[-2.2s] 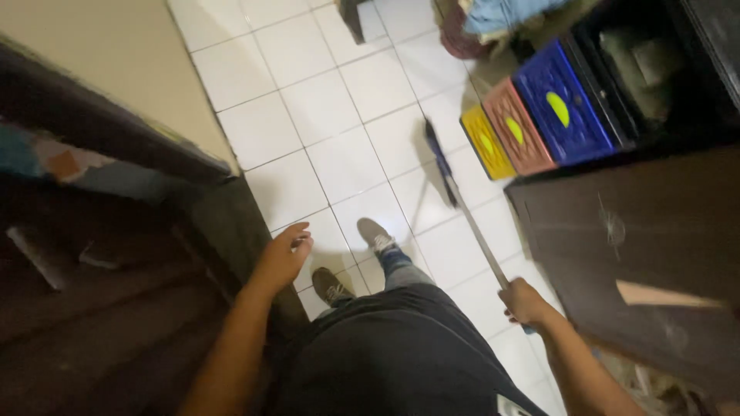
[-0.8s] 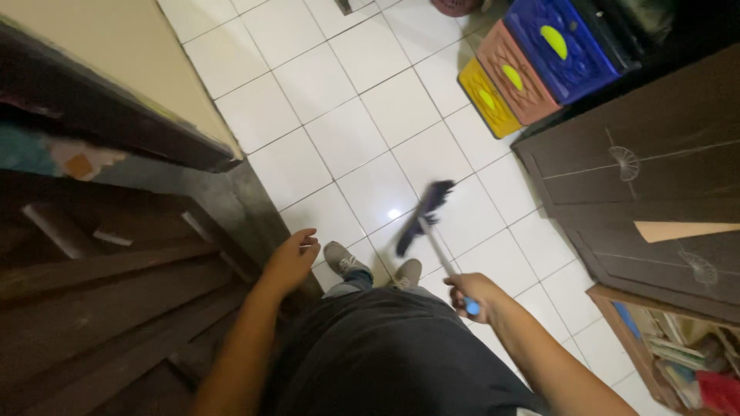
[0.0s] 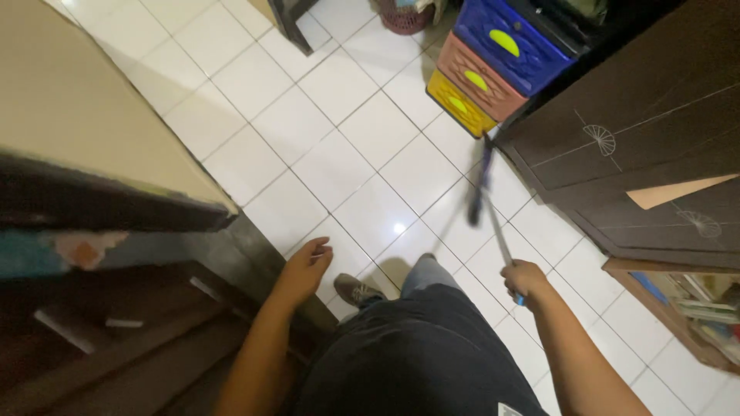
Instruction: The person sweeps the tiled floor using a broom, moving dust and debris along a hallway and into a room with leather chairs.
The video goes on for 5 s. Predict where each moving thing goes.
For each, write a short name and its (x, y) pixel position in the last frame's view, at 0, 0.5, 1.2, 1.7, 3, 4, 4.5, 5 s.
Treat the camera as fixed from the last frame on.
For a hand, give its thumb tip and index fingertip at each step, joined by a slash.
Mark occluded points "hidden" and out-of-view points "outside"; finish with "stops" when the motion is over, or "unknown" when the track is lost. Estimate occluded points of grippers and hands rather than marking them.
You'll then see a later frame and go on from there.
broom with dark bristles and blue-tipped handle: (494, 220) (472, 191) (473, 158) (490, 151) (365, 154) (376, 116) (429, 73) (413, 28)
left hand: (329, 255)/(327, 242) (398, 199)/(392, 186) (371, 184)/(361, 172) (343, 167)/(338, 159) (267, 162)/(264, 157) (238, 167)/(233, 160) (266, 101)/(263, 97) (307, 32)/(300, 34)
right hand: (504, 272)/(503, 271) (505, 238)/(500, 235) (496, 195)/(491, 196) (526, 198)/(522, 196) (389, 181)/(396, 185) (403, 148)/(402, 147) (444, 117)/(444, 117) (475, 41)/(467, 48)

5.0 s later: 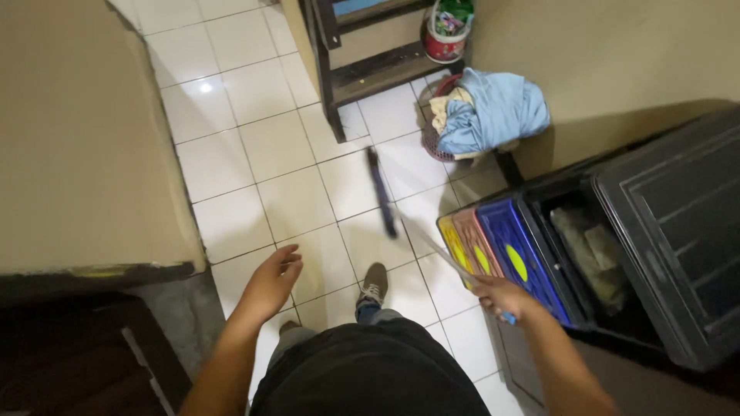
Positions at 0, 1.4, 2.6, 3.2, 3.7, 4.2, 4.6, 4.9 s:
broom with dark bristles and blue-tipped handle: (425, 238) (324, 229) (249, 226) (252, 221) (409, 219) (397, 206) (451, 191) (410, 211)
left hand: (299, 263)/(296, 247) (207, 310)/(204, 294) (160, 334)/(160, 317) (173, 320)/(173, 303) (234, 270)/(232, 255) (291, 253)/(286, 239) (280, 249)/(276, 237) (278, 228)/(276, 218)
right hand: (476, 293)/(469, 283) (363, 252)/(374, 253) (289, 244)/(295, 249) (301, 243)/(315, 246) (418, 267)/(419, 266) (454, 244)/(451, 243) (478, 234)/(475, 229) (434, 250)/(434, 245)

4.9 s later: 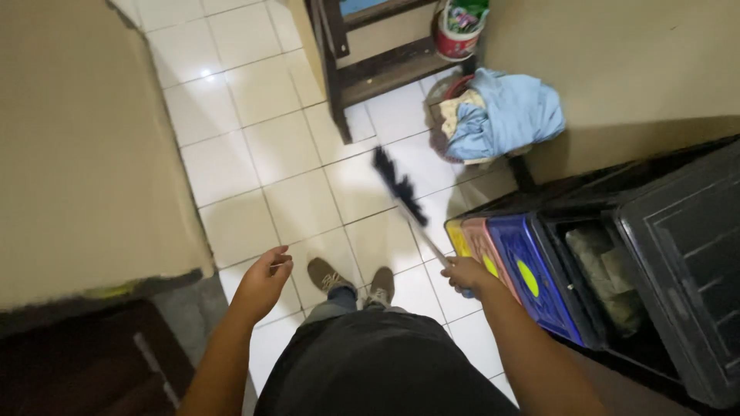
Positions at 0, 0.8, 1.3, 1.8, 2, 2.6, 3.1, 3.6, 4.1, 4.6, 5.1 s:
broom with dark bristles and blue-tipped handle: (421, 231) (385, 212) (401, 155) (441, 72) (445, 55) (431, 92) (393, 118) (408, 160) (353, 177) (382, 207) (333, 195)
left hand: (289, 263)/(287, 249) (232, 230)/(233, 216) (261, 194)/(262, 183) (315, 105)/(311, 99) (311, 119)/(304, 115) (313, 136)/(305, 133) (281, 192)/(273, 185) (304, 212)/(296, 201) (269, 257)/(261, 244) (263, 295)/(257, 284) (267, 284)/(260, 269)
right hand: (446, 272)/(445, 266) (414, 253)/(416, 255) (417, 194)/(417, 197) (445, 88)/(452, 89) (456, 62)/(453, 62) (441, 123)/(449, 129) (430, 135)/(429, 132) (467, 159)/(455, 160) (401, 184)/(401, 185) (413, 212)/(417, 215) (381, 209)/(381, 212)

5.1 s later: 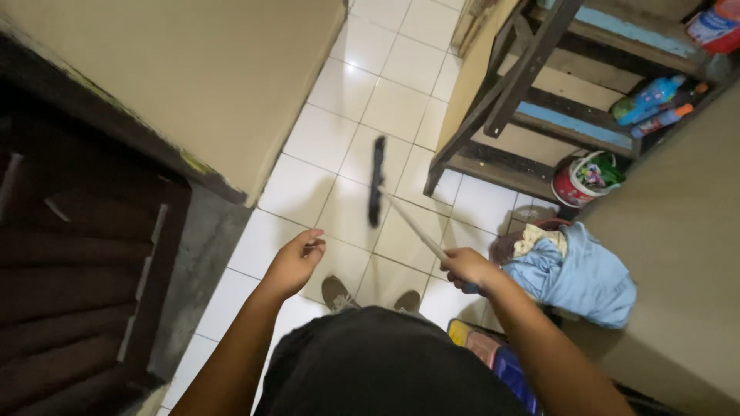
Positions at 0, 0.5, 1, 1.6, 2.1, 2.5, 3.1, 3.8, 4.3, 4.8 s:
broom with dark bristles and blue-tipped handle: (413, 224) (404, 226) (339, 240) (340, 204) (385, 133) (400, 165) (403, 90) (362, 109) (390, 105) (417, 104)
left hand: (321, 248)/(322, 233) (307, 253)/(306, 239) (238, 292)/(234, 281) (267, 240)/(261, 235) (315, 195)/(305, 194) (333, 160)/(323, 159) (324, 192)/(310, 190) (323, 185)/(308, 186) (337, 168)/(324, 170) (351, 146)/(339, 148)
right hand: (441, 263)/(438, 266) (448, 246)/(447, 238) (398, 254)/(394, 242) (403, 196)/(400, 195) (446, 145)/(445, 149) (458, 148)/(448, 151) (459, 98)/(447, 96) (402, 97)/(406, 104) (438, 117)/(434, 123) (473, 106)/(472, 110)

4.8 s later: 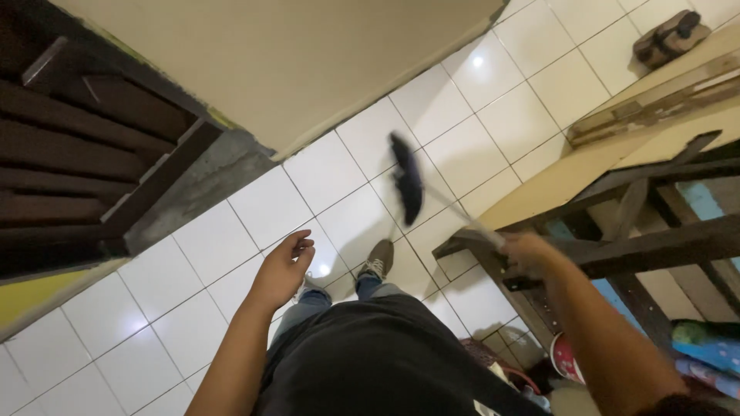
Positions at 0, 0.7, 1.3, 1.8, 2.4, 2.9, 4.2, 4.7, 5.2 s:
broom with dark bristles and blue-tipped handle: (449, 203) (377, 222) (464, 195) (429, 252) (448, 193) (449, 192) (453, 151) (488, 132) (503, 151)
left hand: (310, 250)/(308, 234) (292, 266)/(287, 249) (297, 269)/(294, 251) (350, 225)/(352, 208) (359, 136)/(363, 126) (379, 77)/(387, 72) (362, 56)/(370, 54) (346, 44)/(355, 41) (381, 40)/(387, 36)
right hand: (498, 248)/(497, 248) (422, 262)/(425, 268) (486, 242)/(483, 235) (482, 297)/(477, 283) (460, 260)/(463, 246) (447, 239)/(452, 234) (433, 165)/(435, 174) (461, 180)/(459, 190) (490, 181)/(498, 191)

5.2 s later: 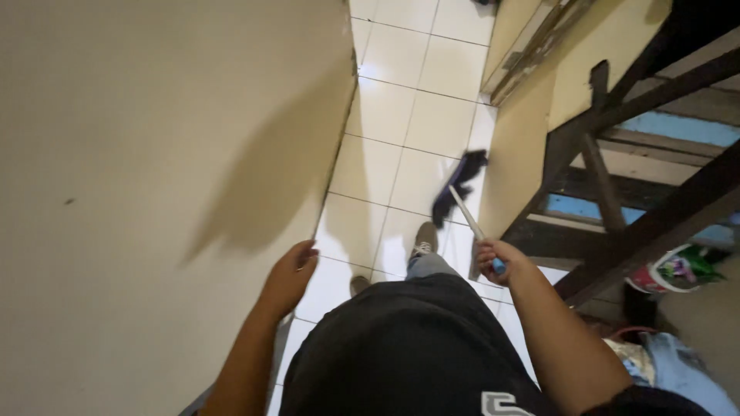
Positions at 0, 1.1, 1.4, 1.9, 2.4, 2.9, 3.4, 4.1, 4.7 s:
broom with dark bristles and blue-tipped handle: (465, 211) (457, 127) (426, 156) (422, 167) (442, 88) (446, 139) (456, 101) (429, 65) (461, 88)
left hand: (315, 258)/(313, 241) (359, 235)/(347, 227) (345, 236)/(339, 232) (346, 199)/(335, 195) (339, 163)/(334, 158) (329, 80)/(327, 81) (338, 81)/(339, 81) (331, 65)/(332, 67) (340, 44)/(338, 47)
right hand: (476, 241)/(490, 248) (492, 155)/(486, 146) (476, 171)/(469, 164) (477, 163)/(470, 161) (489, 116)/(484, 110) (490, 163)/(486, 155) (488, 155)/(487, 154) (446, 103)/(458, 108) (466, 118)/(471, 117)

